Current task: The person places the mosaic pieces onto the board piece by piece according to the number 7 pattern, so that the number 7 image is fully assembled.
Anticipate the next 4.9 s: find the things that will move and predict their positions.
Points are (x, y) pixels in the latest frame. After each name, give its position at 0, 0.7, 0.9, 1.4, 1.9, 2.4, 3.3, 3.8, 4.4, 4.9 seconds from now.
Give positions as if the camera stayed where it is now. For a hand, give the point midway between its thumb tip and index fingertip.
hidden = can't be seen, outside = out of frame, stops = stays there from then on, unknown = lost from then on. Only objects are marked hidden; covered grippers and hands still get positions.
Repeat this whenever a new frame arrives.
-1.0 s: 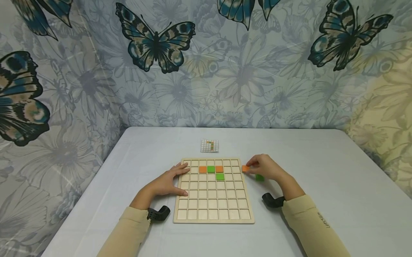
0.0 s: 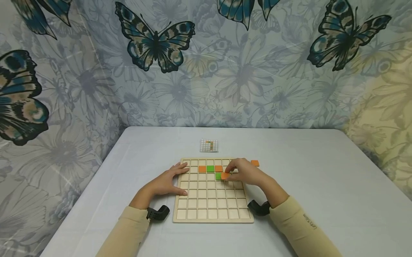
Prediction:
orange square tile: (225, 176) (220, 183) stops
right hand: (230, 178) (226, 185) (226, 186) (226, 186) (226, 186) (231, 183) (260, 174) (268, 176) stops

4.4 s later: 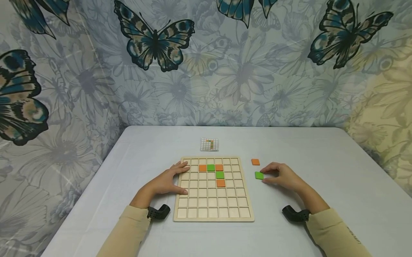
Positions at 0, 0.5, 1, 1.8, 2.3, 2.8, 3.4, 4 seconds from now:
green square tile: (259, 175) (260, 176) (257, 175) (246, 176) (234, 182) (225, 186) (222, 191) (221, 192)
right hand: (268, 177) (268, 177) (265, 178) (254, 178) (242, 183) (233, 188) (229, 192) (229, 193)

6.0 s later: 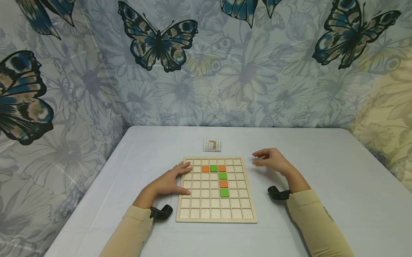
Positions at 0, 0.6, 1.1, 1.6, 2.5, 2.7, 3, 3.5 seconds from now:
orange square tile: hidden (259, 163) (259, 162) (257, 163) (239, 172) (236, 177) (231, 184) (226, 194)
right hand: (259, 159) (263, 162) (266, 163) (263, 163) (245, 174) (242, 178) (235, 187) (231, 197)

